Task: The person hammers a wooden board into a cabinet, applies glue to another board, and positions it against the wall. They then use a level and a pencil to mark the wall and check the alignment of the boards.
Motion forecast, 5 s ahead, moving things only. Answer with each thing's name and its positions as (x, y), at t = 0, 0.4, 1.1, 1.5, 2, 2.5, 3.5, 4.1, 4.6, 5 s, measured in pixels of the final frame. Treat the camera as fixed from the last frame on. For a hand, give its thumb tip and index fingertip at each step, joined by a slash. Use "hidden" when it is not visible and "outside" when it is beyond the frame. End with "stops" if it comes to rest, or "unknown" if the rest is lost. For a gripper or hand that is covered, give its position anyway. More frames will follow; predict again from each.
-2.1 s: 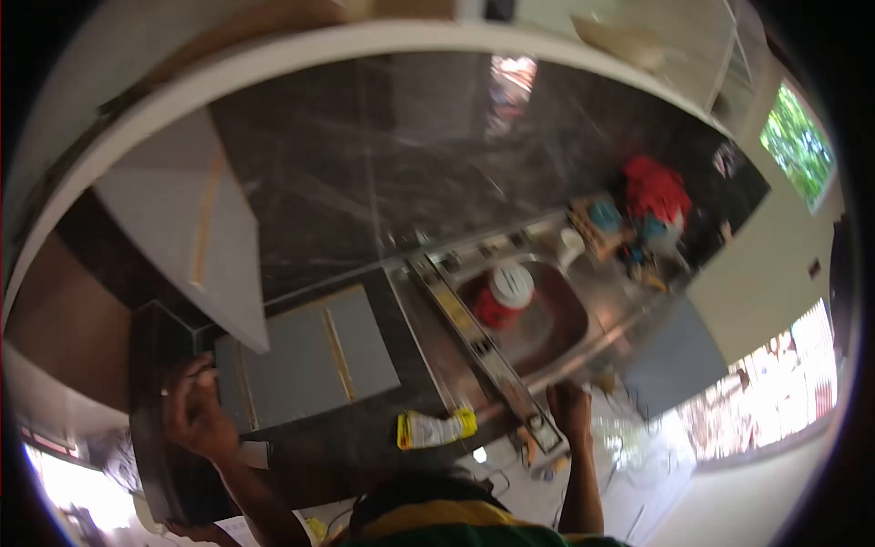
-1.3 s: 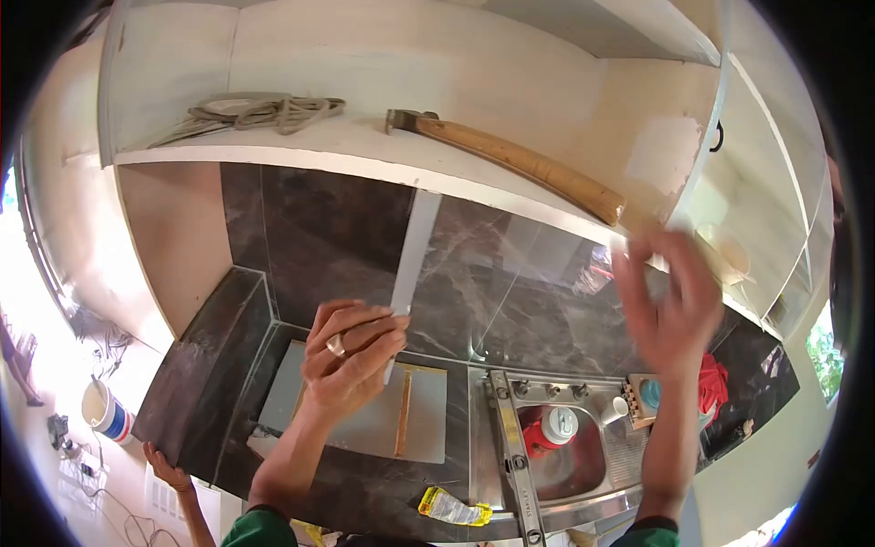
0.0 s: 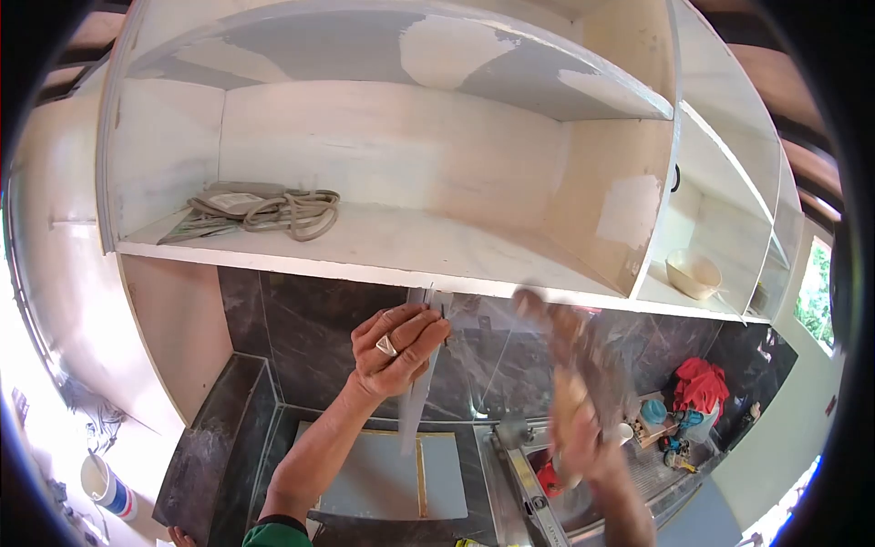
claw hammer with wooden handle: (571, 397) (512, 471) (468, 445) (465, 440) (460, 430) (456, 447) (457, 423) (458, 457) (462, 423) (462, 422)
right hand: (561, 425)/(573, 397) (508, 489)/(493, 467) (451, 448)/(467, 424) (440, 450)/(468, 416) (445, 425)/(468, 411) (441, 430)/(460, 416) (445, 417)/(468, 403) (440, 459)/(463, 419) (444, 435)/(473, 406) (448, 426)/(475, 405)

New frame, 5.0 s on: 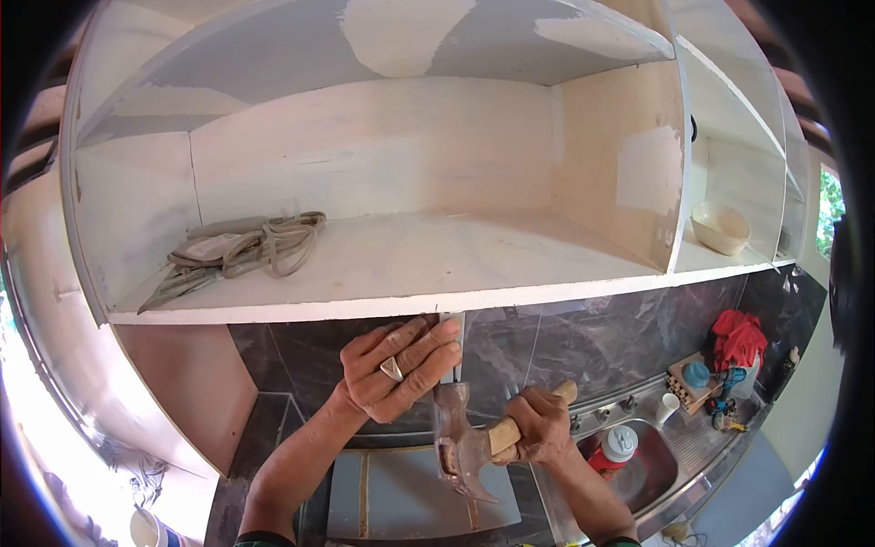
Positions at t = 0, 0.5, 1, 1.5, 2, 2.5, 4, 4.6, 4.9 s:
claw hammer with wooden handle: (500, 436) (505, 471) (517, 479) (526, 471) (534, 420) (527, 467) (525, 418) (527, 495) (533, 455)
left hand: (453, 353)/(456, 342) (452, 353)/(457, 341) (458, 378)/(446, 351) (458, 420)/(386, 266) (455, 420)/(392, 286) stops
right hand: (484, 453)/(511, 424) (491, 465)/(509, 442) (492, 480)/(515, 447) (511, 475)/(532, 442) (512, 443)/(542, 419) (518, 465)/(531, 441) (521, 435)/(533, 413) (520, 471)/(527, 447) (523, 450)/(536, 424)

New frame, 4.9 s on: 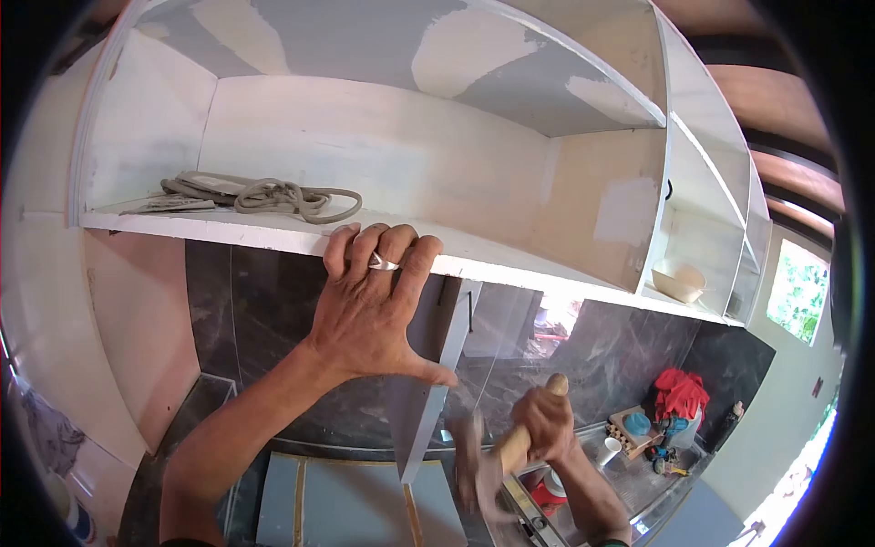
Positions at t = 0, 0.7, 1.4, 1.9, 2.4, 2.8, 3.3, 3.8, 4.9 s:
claw hammer with wooden handle: (513, 449) (507, 410) (506, 461) (515, 395) (511, 442) (524, 442) (521, 487) (519, 391) (538, 361)
right hand: (503, 444)/(516, 418) (497, 430)/(521, 401) (502, 436)/(522, 415) (519, 412)/(531, 385) (515, 436)/(524, 408) (519, 431)/(532, 407) (518, 447)/(529, 431) (510, 395)/(538, 374) (526, 367)/(542, 339)

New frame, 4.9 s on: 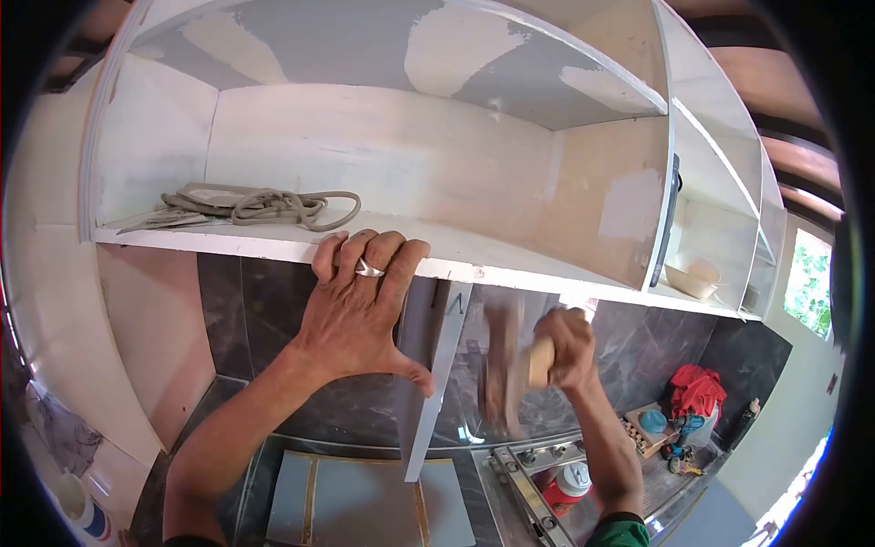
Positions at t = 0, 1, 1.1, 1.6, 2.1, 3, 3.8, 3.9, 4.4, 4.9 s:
claw hammer with wooden handle: (537, 362) (542, 387) (546, 367) (542, 376) (535, 441) (547, 448) (554, 444) (560, 358) (561, 394) (550, 460)
left hand: (437, 396)/(413, 250) (389, 342)/(414, 232) (391, 329)/(408, 229) (364, 285)/(398, 243) (367, 283)/(399, 246) (363, 298)/(403, 246) (364, 300)/(402, 245) stops
right hand: (525, 368)/(541, 341) (550, 394)/(567, 363) (544, 390)/(572, 353) (539, 388)/(563, 363) (550, 422)/(555, 405) (564, 430)/(564, 413) (575, 425)/(574, 409) (578, 388)/(582, 368) (574, 390)/(587, 364) (576, 429)/(573, 409)

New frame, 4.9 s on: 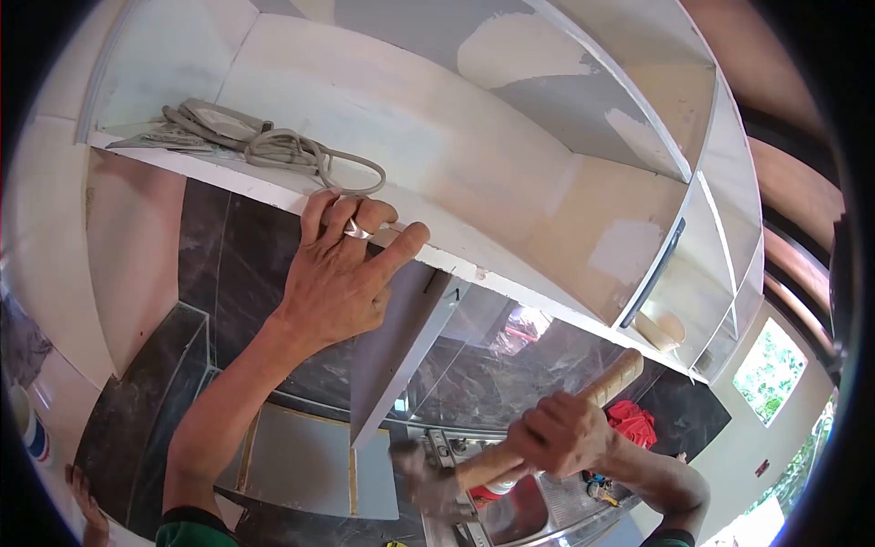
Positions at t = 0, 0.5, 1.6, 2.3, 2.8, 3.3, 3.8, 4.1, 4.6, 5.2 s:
claw hammer with wooden handle: (499, 459) (523, 419) (555, 349) (506, 455) (527, 374) (519, 385) (493, 464) (522, 381) (504, 437) (527, 405)
left hand: (365, 275)/(419, 231) (368, 277)/(418, 230) (369, 281)/(420, 233) (373, 278)/(417, 231) (369, 280)/(419, 230) (368, 284)/(418, 233) (371, 279)/(421, 230) (371, 283)/(420, 232) (374, 278)/(421, 231) (418, 340)/(416, 236)
right hand: (527, 437)/(530, 419) (547, 400)/(556, 389) (564, 371)/(581, 357) (516, 449)/(531, 431) (528, 390)/(553, 373) (535, 388)/(548, 377) (522, 449)/(521, 431) (535, 406)/(549, 374) (516, 433)/(534, 412) (510, 416)/(524, 396)

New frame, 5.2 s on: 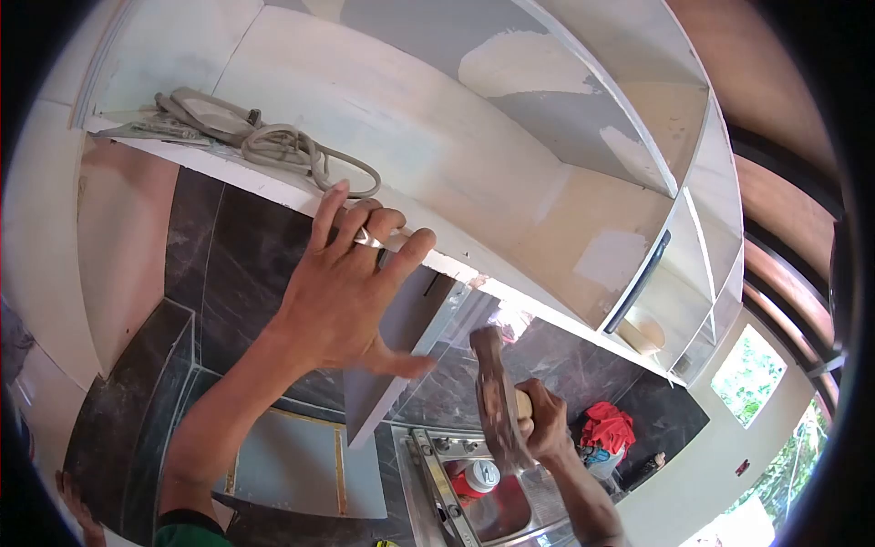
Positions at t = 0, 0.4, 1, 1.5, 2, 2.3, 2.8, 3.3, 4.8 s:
claw hammer with wooden handle: (520, 405) (509, 471) (509, 394) (522, 459) (452, 538) outside outside (585, 434) (659, 233)
left hand: (421, 343)/(424, 243) (420, 359)/(422, 236) (419, 351)/(423, 237) (431, 353)/(420, 236) (440, 309)/(447, 240) (444, 330)/(442, 281) (448, 341)/(429, 289) (419, 353)/(417, 289) (426, 355)/(410, 288)
right hand: (505, 415)/(516, 396) (474, 466)/(486, 442) (470, 419)/(486, 404) (477, 456)/(473, 454) outside/(429, 546) outside outside/(429, 537) (596, 443)/(591, 409) (651, 232)/(663, 202)

